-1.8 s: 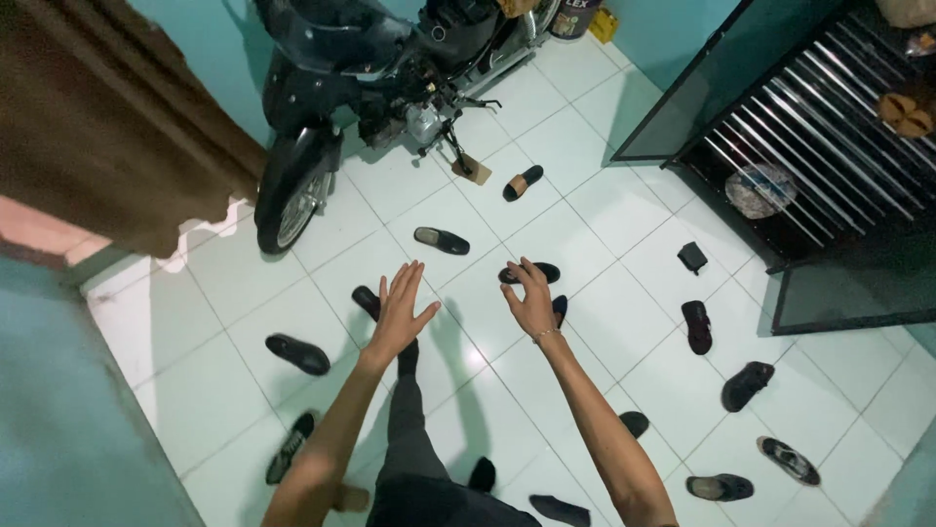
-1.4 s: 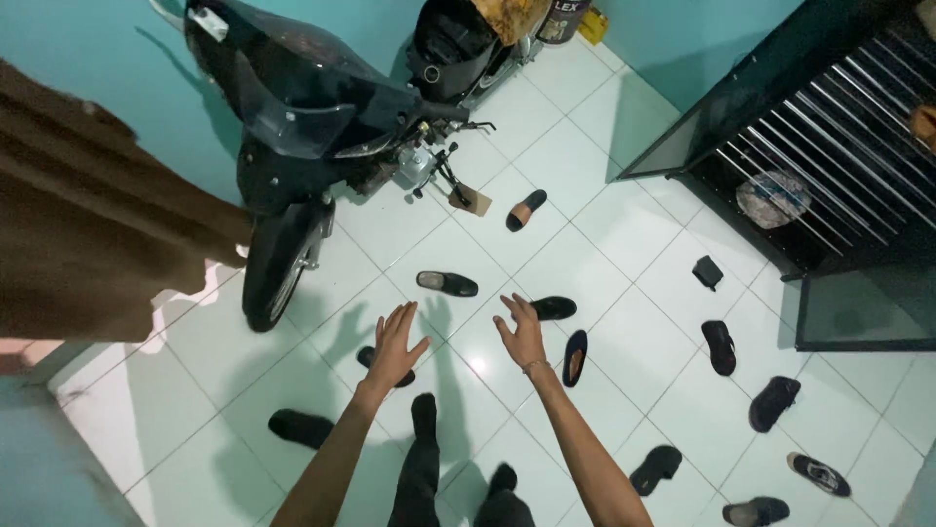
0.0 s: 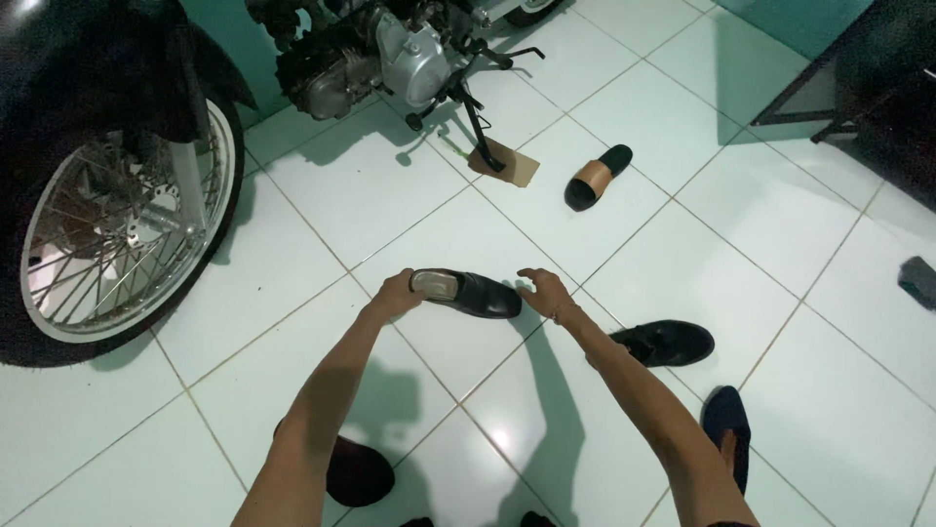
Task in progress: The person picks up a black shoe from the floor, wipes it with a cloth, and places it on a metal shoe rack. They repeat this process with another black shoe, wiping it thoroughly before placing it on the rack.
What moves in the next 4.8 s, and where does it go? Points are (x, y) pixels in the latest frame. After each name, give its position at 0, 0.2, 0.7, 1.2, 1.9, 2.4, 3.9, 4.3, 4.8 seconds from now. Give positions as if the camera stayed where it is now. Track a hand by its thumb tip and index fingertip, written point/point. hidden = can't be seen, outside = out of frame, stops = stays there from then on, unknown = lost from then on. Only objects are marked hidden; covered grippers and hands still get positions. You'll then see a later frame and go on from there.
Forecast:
black leather slip-on shoe with beige insole: (465, 293) (470, 290) (464, 292) (472, 289) (683, 76) hidden hidden hidden hidden
left hand: (429, 295)/(417, 275) (433, 291)/(417, 273) (425, 291)/(409, 278) (421, 281)/(411, 268) outside unknown
right hand: (520, 288)/(518, 272) (518, 296)/(516, 281) (515, 298)/(515, 287) (535, 299)/(534, 288) outside unknown

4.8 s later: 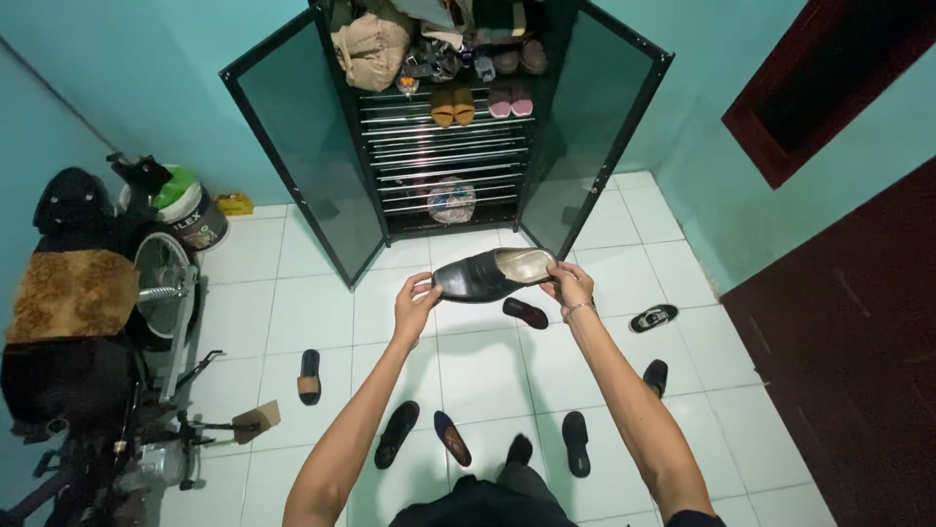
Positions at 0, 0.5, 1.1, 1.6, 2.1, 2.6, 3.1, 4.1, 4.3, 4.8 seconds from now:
black leather slip-on shoe with beige insole: (491, 274) (492, 227) (476, 178) (459, 161) (459, 170) (464, 182) (469, 198) (451, 221) (456, 220) (462, 224)
small dark folded cloth: (471, 280) (471, 280) (471, 280) (471, 280) (471, 280) (471, 280) (471, 280) (489, 249) (505, 211) (477, 215)
left hand: (440, 288)/(429, 273) (455, 248)/(435, 228) (449, 197)/(426, 171) (438, 179)/(418, 155) (443, 184)/(424, 162) (450, 201)/(438, 179) (456, 212)/(450, 192) (437, 233)/(441, 220) (441, 230)/(445, 220) (452, 231)/(455, 219)
right hand: (548, 265)/(556, 262) (546, 220)/(549, 220) (522, 179)/(524, 172) (498, 166)/(506, 151) (494, 178)/(497, 160) (493, 185)/(498, 164) (500, 195)/(501, 179) (496, 253)/(495, 252) (510, 219)/(508, 208) (487, 221)/(479, 215)

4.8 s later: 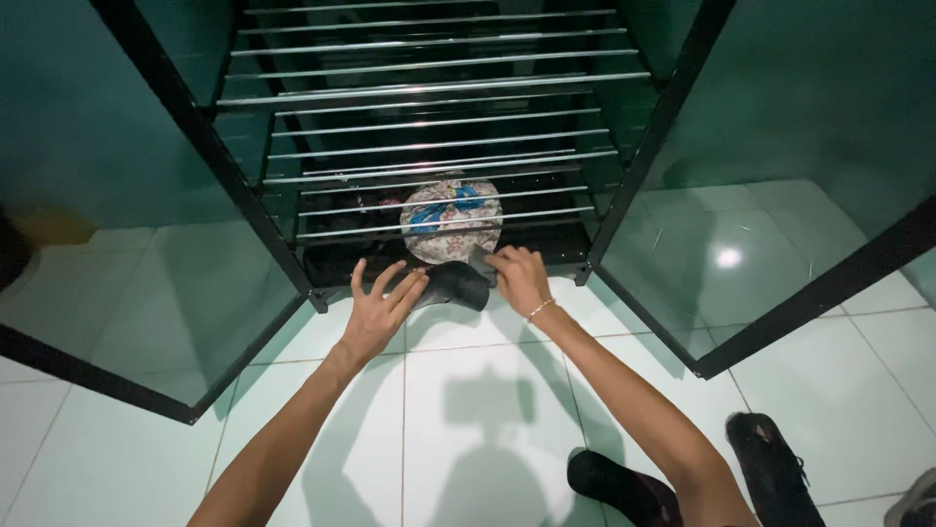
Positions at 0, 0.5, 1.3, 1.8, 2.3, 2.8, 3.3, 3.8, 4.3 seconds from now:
black leather slip-on shoe with beige insole: (443, 285) (437, 291) (444, 280) (437, 284) (438, 271) (451, 269) (447, 259) (447, 283) (438, 292)
small dark folded cloth: (481, 262) (450, 268) (502, 253) (433, 260) (430, 250) (418, 280) (443, 277) (485, 243) (470, 266)
left hand: (418, 303)/(427, 275) (415, 304)/(426, 278) (406, 303)/(414, 273) (420, 308)/(419, 271) (429, 300)/(417, 264) (427, 300)/(411, 273) (430, 299)/(399, 260) (413, 317)/(419, 280) (406, 317)/(406, 279)
right hand: (500, 274)/(484, 262) (470, 282)/(454, 267) (521, 263)/(505, 252) (447, 282)/(429, 262) (447, 262)/(430, 242) (429, 291)/(413, 278) (455, 281)/(434, 268) (496, 252)/(487, 236) (480, 271)/(472, 266)

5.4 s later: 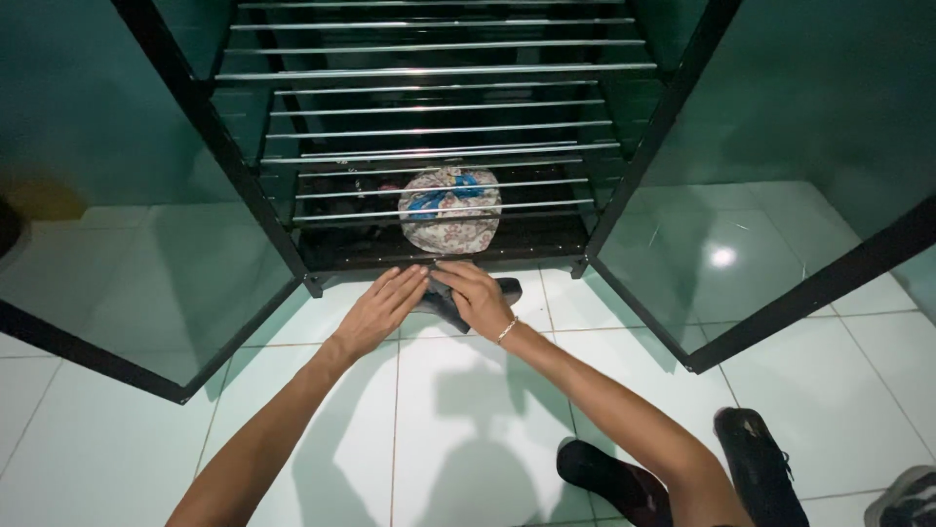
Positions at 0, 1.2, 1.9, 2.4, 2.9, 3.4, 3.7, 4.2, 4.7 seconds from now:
black leather slip-on shoe with beige insole: (446, 303) (434, 285) (439, 283) (431, 243) (439, 252) (440, 244) (440, 254) (442, 286) (437, 296)
small dark folded cloth: (440, 277) (459, 269) (456, 259) (459, 243) (482, 232) (441, 267) (481, 233) (471, 262) (429, 276)
left hand: (410, 300)/(430, 281) (392, 302)/(404, 267) (408, 311)/(417, 264) (427, 289)/(393, 250) (431, 292)/(401, 266) (427, 287)/(404, 276) (431, 297)/(404, 276) (406, 318)/(421, 274) (404, 311)/(416, 279)
right hand: (455, 285)/(429, 272) (482, 279)/(455, 265) (470, 263)/(445, 257) (459, 262)/(444, 245) (488, 250)/(469, 230) (446, 288)/(427, 276) (493, 255)/(477, 229) (492, 263)/(469, 256) (458, 286)/(427, 274)

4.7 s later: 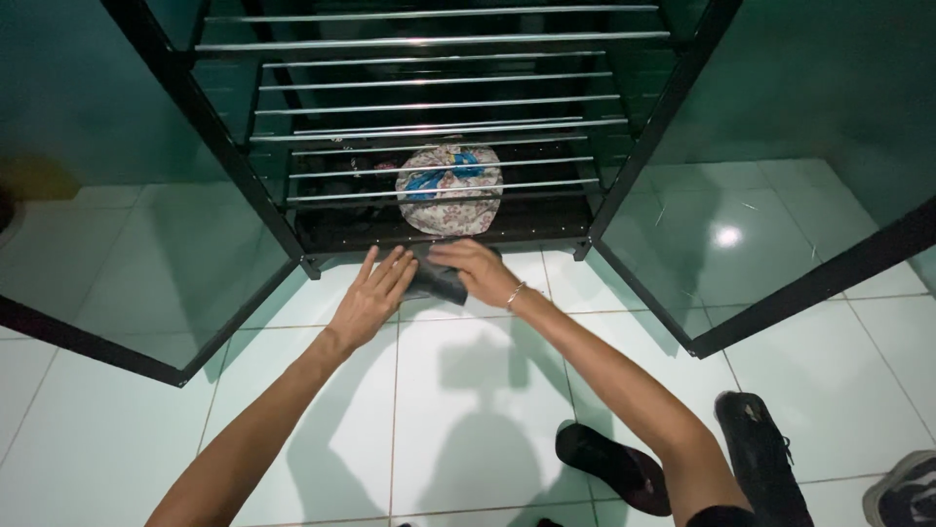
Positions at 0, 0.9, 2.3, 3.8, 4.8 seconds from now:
black leather slip-on shoe with beige insole: (439, 280) (435, 266) (422, 268) (432, 230) (441, 243)
small dark folded cloth: (430, 259) (478, 246) (429, 247) (463, 227) (481, 234)
left hand: (405, 295)/(417, 263) (396, 281)/(408, 254) (405, 292)/(411, 230) (432, 275)/(392, 237) (439, 283)/(407, 261)
right hand: (460, 270)/(428, 257) (500, 246)/(476, 241) (444, 258)/(426, 248) (479, 248)/(461, 220) (493, 259)/(479, 233)

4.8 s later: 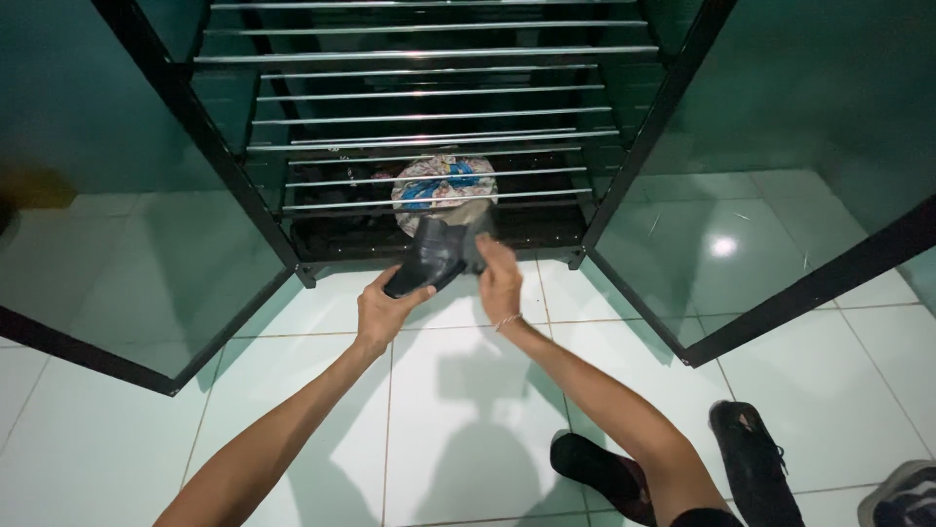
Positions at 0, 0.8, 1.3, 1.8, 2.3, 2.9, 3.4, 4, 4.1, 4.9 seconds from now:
black leather slip-on shoe with beige insole: (439, 250) (432, 275) (428, 289) (424, 280) (433, 271) (417, 266) (391, 209) (349, 104) (337, 73) outside
small dark folded cloth: (478, 242) (474, 248) (430, 269) (496, 306) (488, 323) stops
left hand: (437, 290)/(405, 269) (400, 305)/(407, 271) (394, 310)/(403, 278) (400, 316)/(393, 268) (433, 311)/(395, 275) (400, 298)/(383, 278) (378, 265)/(356, 234) (347, 191)/(302, 139) (342, 172)/(293, 113) outside
right hand: (491, 266)/(477, 241) (492, 247)/(472, 232) (461, 280)/(430, 270) (509, 304)/(494, 294) (456, 309)/(467, 279) (416, 314)/(446, 262) (394, 272)/(426, 202) (372, 199)/(396, 108) (368, 182)/(389, 81) outside

